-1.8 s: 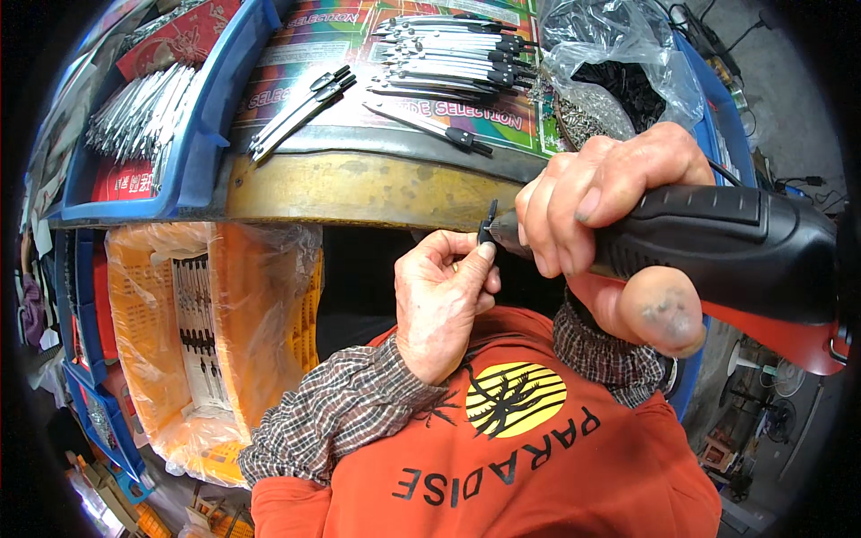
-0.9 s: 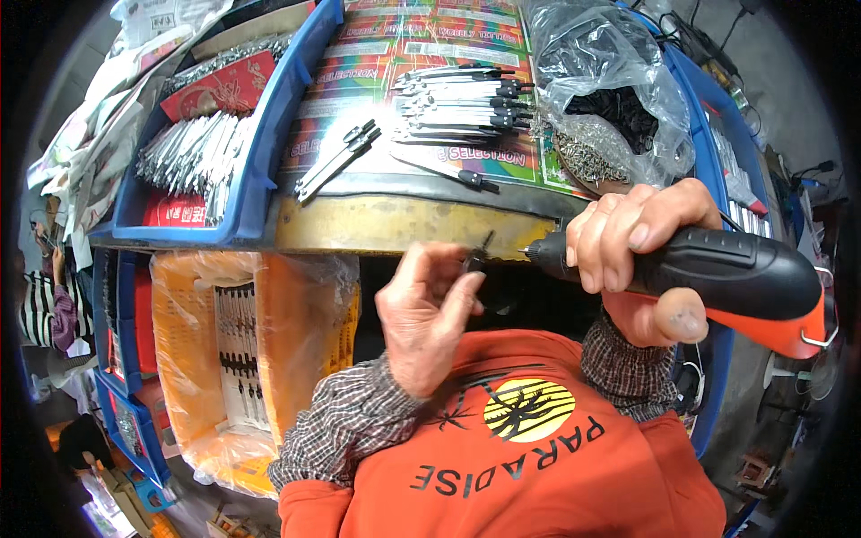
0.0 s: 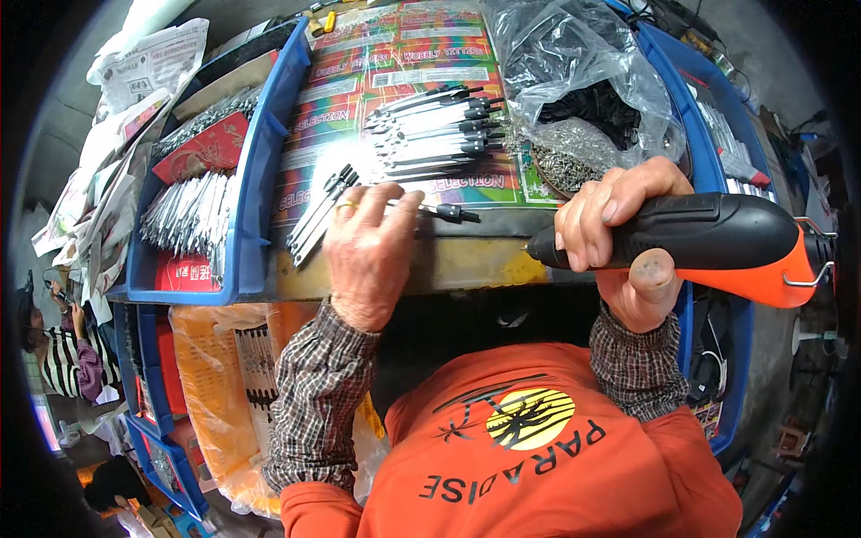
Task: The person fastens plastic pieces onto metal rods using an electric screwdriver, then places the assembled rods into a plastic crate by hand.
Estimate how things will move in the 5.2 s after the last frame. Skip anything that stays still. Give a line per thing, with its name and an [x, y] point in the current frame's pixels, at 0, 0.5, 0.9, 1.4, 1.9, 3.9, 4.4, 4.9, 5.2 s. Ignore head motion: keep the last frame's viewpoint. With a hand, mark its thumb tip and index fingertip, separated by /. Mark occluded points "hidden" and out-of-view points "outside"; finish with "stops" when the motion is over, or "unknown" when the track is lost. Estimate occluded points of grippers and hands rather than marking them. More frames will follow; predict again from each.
black and orange electric screwdriver: [693, 239] [692, 205] [663, 168] [661, 165] [676, 171] [652, 172] [626, 158] [652, 172] [670, 183]
metal rod with black plastic tip: [436, 211] [449, 209] [442, 194] [469, 209] [508, 210] hidden hidden hidden hidden
left hand: [400, 216]/[412, 192] [439, 218]/[446, 200] [440, 206]/[438, 184] [467, 220]/[472, 199] [493, 223]/[495, 214] [531, 214]/[518, 210] [538, 199]/[526, 196] [533, 198]/[523, 198] [520, 210]/[514, 202]
right hand: [655, 272]/[617, 202] [658, 200]/[630, 161] [596, 139]/[608, 124] [609, 136]/[613, 120] [685, 165]/[629, 131] [691, 161]/[659, 143] [673, 125]/[648, 120] unknown

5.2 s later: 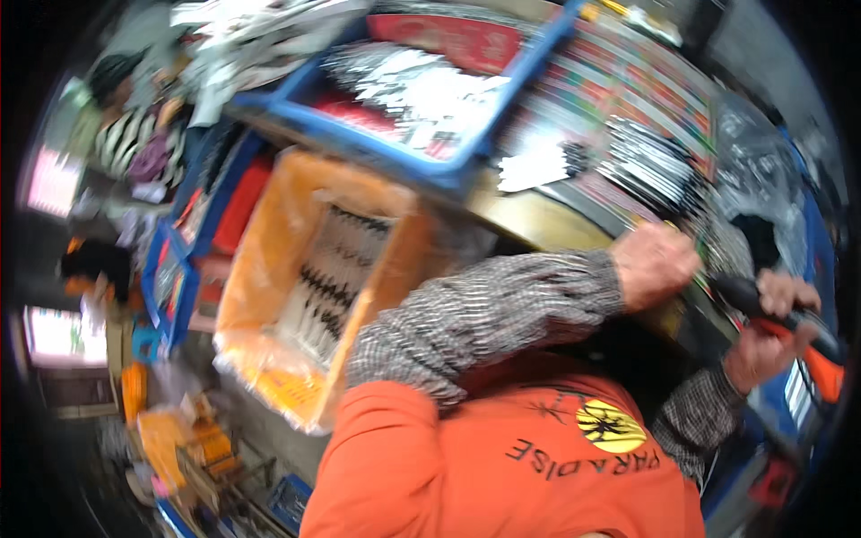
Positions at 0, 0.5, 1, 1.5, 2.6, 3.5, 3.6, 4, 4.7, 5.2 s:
black and orange electric screwdriver: [780, 320] [788, 334] [787, 347] [776, 361] [757, 360] [753, 345] [754, 344] [751, 349] [745, 346] [745, 336]
metal rod with black plastic tip: hidden [680, 274] [643, 278] [615, 307] [622, 311] stops
left hand: [675, 270]/[676, 262] [656, 273]/[670, 266] [639, 284]/[645, 271] [612, 317]/[617, 308] [619, 317]/[618, 320] stops
right hand: [807, 333]/[793, 297] [805, 348]/[793, 300] [801, 374]/[792, 312] [775, 404]/[765, 319] [746, 422]/[740, 328] [729, 396]/[727, 305] [727, 399]/[722, 304] [740, 394]/[727, 298] [721, 415]/[724, 313] [699, 375]/[715, 292]

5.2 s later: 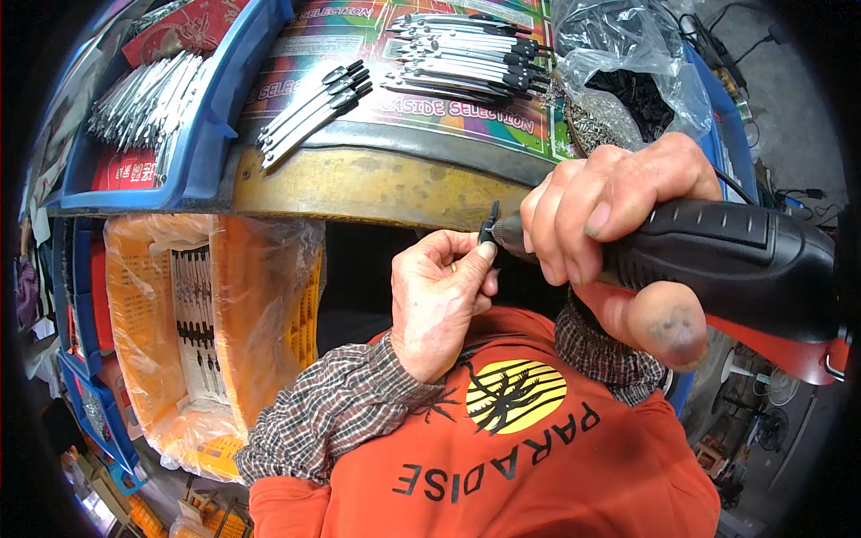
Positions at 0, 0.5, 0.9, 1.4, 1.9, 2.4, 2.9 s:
black and orange electric screwdriver: [697, 266] [709, 283] [732, 303] [741, 277] [716, 251] [696, 202] [685, 197]
small bunch of assembled metal rods: [312, 113] [312, 113] [312, 113] [334, 96] [355, 81] hidden hidden
left hand: [491, 244]/[491, 250] [492, 240]/[492, 247] [472, 258]/[471, 247] [331, 120]/[316, 85] [368, 99]/[329, 86] [404, 95]/[378, 77] [413, 77]/[406, 74]
right hand: [622, 358]/[612, 194] [638, 382]/[600, 205] [720, 398]/[688, 257] [687, 310]/[687, 215] [741, 281]/[689, 192] [742, 219]/[695, 164] [731, 199]/[686, 152]

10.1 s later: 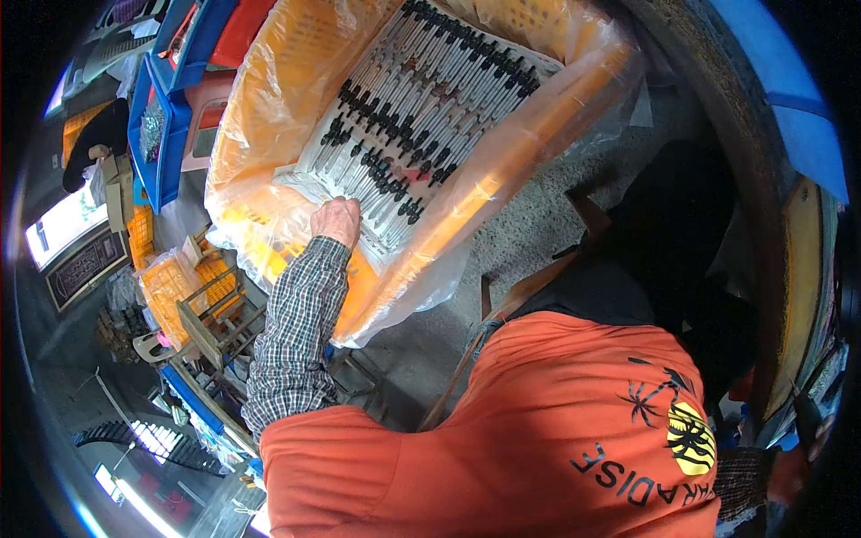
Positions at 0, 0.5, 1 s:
small bunch of assembled metal rods: [361, 202] [366, 183] hidden
left hand: [354, 215]/[351, 213] [365, 206]/[363, 201] [412, 149]/[407, 141]

